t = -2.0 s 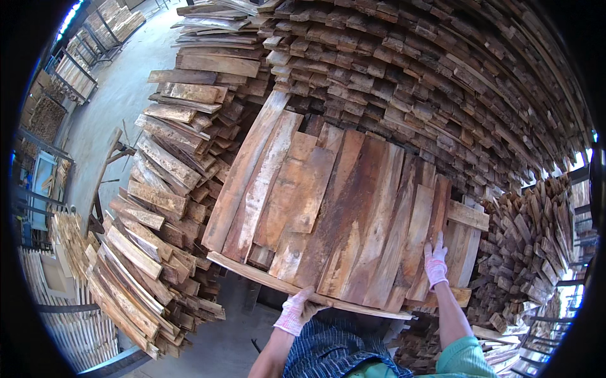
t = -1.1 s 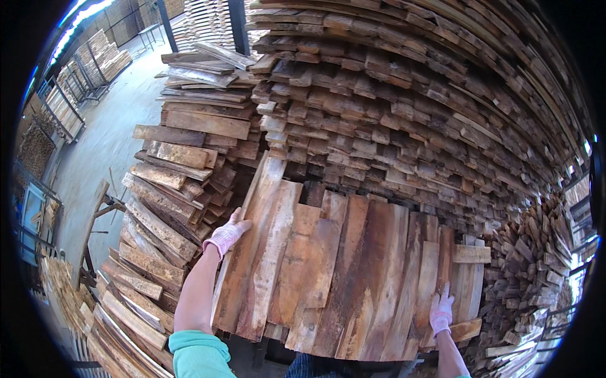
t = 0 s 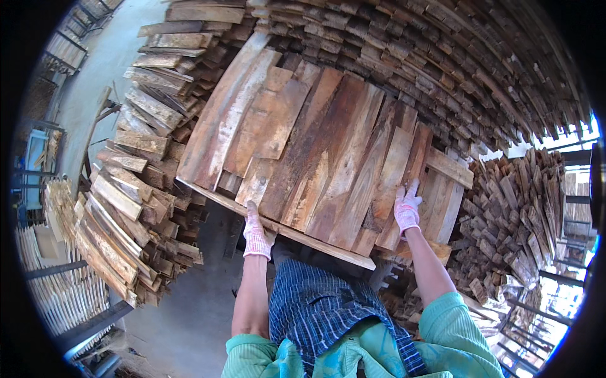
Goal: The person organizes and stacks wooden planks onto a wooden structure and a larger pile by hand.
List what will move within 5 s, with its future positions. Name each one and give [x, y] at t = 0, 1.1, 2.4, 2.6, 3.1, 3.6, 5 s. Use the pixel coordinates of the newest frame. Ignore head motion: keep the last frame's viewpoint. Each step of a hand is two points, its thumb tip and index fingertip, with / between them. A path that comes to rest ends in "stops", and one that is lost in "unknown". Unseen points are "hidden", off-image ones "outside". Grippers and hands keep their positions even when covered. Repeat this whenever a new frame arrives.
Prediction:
long tan plank: [270, 225] [273, 167] stops
brown wooden slat: hidden [116, 246] [103, 230] [108, 221] [115, 225] [115, 241] [262, 193]
tan wooden slat: hidden hidden hidden hidden [115, 231] [115, 244] [278, 187]
left hand: [253, 204]/[258, 212] [183, 276]/[172, 276] [136, 245]/[127, 248] [143, 244]/[132, 242] [148, 252]/[140, 256] [150, 268]/[145, 265] [292, 253]/[282, 234]
right hand: [401, 192]/[417, 183] [291, 247]/[284, 232] [217, 241]/[230, 238] [216, 239]/[229, 237] [209, 235]/[223, 234] [190, 218]/[202, 219] [254, 220]/[252, 225]

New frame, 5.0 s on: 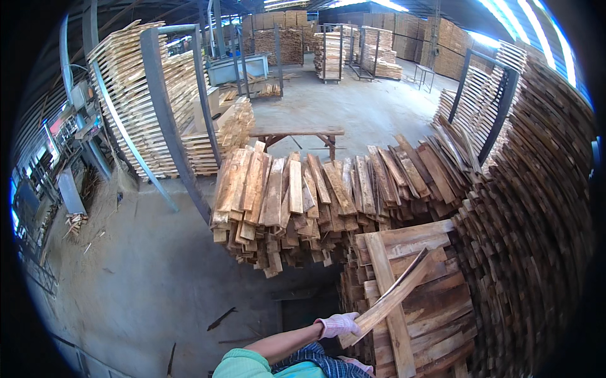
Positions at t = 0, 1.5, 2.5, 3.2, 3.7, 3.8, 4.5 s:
brown wooden slat: [390, 291] [396, 273] [417, 303] [452, 260] [455, 264] stops
tan wooden slat: [396, 298] [398, 280] [412, 302] [385, 274] [383, 276] [381, 278] [386, 255]
left hand: [360, 331]/[361, 320] [356, 320]/[353, 307] [391, 358]/[389, 334] [391, 311]/[385, 298] [391, 311]/[384, 299] [388, 310]/[382, 298] [342, 262]/[343, 261]
right hand: [377, 295]/[363, 298] [391, 304]/[374, 307] [400, 318]/[410, 316] [451, 290]/[460, 271] [408, 292]/[411, 283] [395, 289]/[399, 282] [376, 288]/[391, 274]

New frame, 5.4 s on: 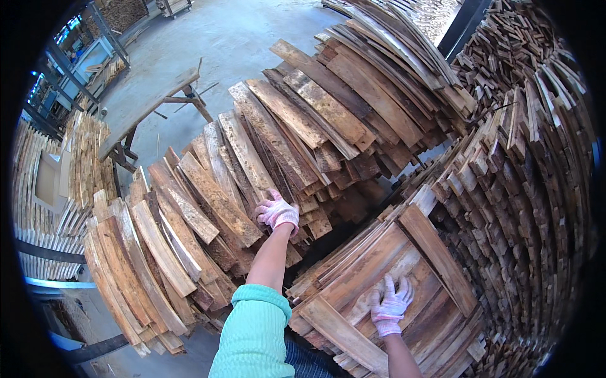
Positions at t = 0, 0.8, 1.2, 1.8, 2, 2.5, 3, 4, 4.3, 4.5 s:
weathered narrow plank: [249, 161] [383, 318] [357, 337] [352, 334] stops
short pale plank: [163, 249] [163, 249] [163, 249] [163, 249] [163, 249] [162, 244] [171, 241] [197, 285] [210, 311] [227, 331]
dark brown plank: hidden hidden hidden [159, 286] [159, 286] [159, 286] [149, 267] [168, 297] [198, 316] [216, 346]
long light-brown plank: hidden hidden hidden hidden hidden hidden hidden [171, 281] [194, 294] [203, 315]
left hand: [295, 206]/[269, 190] outside/[364, 363] outside/[363, 371] [200, 366]/[189, 356] [141, 325]/[122, 320] [141, 318]/[119, 314] [183, 291]/[157, 285] [192, 325]/[185, 314] [222, 334]/[210, 327] [226, 356]/[213, 332]
right hand: [374, 293]/[388, 276] [371, 318]/[387, 283] [357, 349]/[371, 327] [364, 346]/[373, 332] [262, 352]/[262, 333] [178, 281]/[186, 254] [183, 280]/[199, 251] [218, 324]/[231, 312] [230, 344]/[235, 330] [245, 368]/[249, 345]

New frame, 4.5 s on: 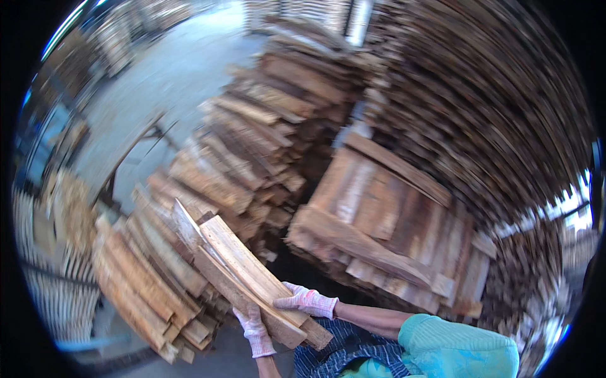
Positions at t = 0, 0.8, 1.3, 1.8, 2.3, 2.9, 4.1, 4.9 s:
short pale plank: [248, 265] [475, 272] [463, 259] [462, 263] [469, 275] [467, 264] stops
dark brown plank: [241, 293] [433, 210] [450, 219] [459, 225] [459, 225] [459, 225] [416, 231] [411, 230]
long light-brown plank: [223, 265] [418, 218] [423, 223] [422, 221] [424, 231] [478, 267] hidden [477, 277]
left hand: [253, 305]/[235, 297] [400, 256]/[396, 225] [404, 241]/[407, 209] [410, 246]/[411, 213] [410, 262]/[415, 233] [474, 301]/[471, 280] [422, 328]/[412, 328] [340, 300]/[337, 291]
right hand: [274, 302]/[271, 289] [462, 294]/[470, 289] [449, 277]/[456, 268] [452, 277]/[462, 270] [463, 287]/[467, 285] [483, 268]/[477, 266] [387, 229]/[410, 216] [372, 236]/[399, 219]

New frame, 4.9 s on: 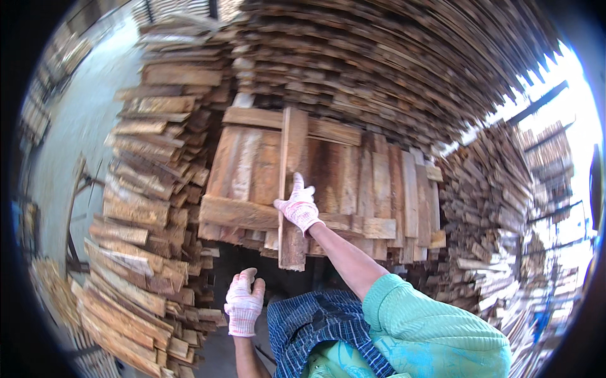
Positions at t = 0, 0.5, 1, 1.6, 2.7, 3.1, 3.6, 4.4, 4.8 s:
dark brown plank: [294, 187] [434, 187] [459, 234] [437, 206] hidden hidden hidden hidden [423, 203]
orange-tan plank: hidden hidden hidden hidden [119, 356] [114, 353] [158, 365] [211, 188] [294, 160]
pair of golden planks: hidden hidden hidden hidden [123, 335] [123, 335] [173, 349] [377, 213] [440, 228]
left hand: [260, 280]/[254, 271] [392, 259]/[369, 234] [399, 236]/[401, 205] [352, 296]/[342, 279] [170, 358]/[151, 365] [164, 362]/[145, 369] [219, 350]/[210, 357] [248, 276]/[222, 255] [290, 220]/[268, 211]
right hand: [275, 203]/[301, 175] [397, 216]/[409, 195] [426, 257]/[431, 237] [428, 206]/[430, 207] [237, 295]/[227, 286] [178, 349]/[175, 342] [169, 363]/[167, 344] [369, 222]/[391, 199] [429, 237]/[445, 224]

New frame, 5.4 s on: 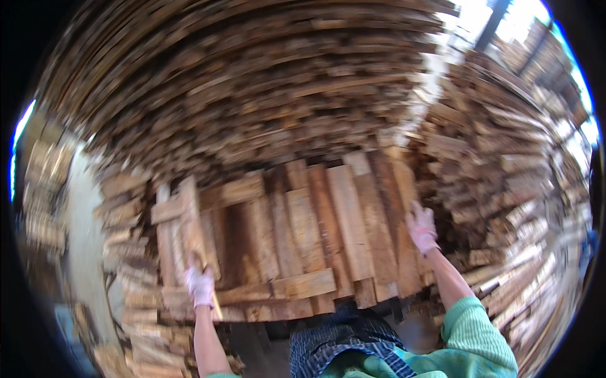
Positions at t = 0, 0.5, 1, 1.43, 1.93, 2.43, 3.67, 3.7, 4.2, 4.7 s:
bundle of tan planks: hidden hidden outside outside outside [167, 364] [180, 262] [187, 258] [243, 238] [235, 251]
brown and white planks: hidden hidden [161, 321] [161, 321] [152, 320] [155, 323] [310, 249] [331, 250] [376, 238] [370, 235]
left hand: [209, 267]/[192, 253] [222, 258]/[203, 246] [184, 348]/[176, 347] outside outside [178, 367]/outside [184, 318]/[175, 304] [186, 314]/[178, 299] [255, 294]/[229, 278] [247, 285]/[217, 265]
right hand: [408, 215]/[414, 202] [421, 208]/[425, 194] [206, 345]/[200, 340] [164, 339]/[154, 325] [161, 338]/[156, 323] [164, 343]/[162, 328] [300, 332]/[314, 319] [310, 331]/[324, 318] [348, 286]/[370, 268] [354, 237]/[381, 216]

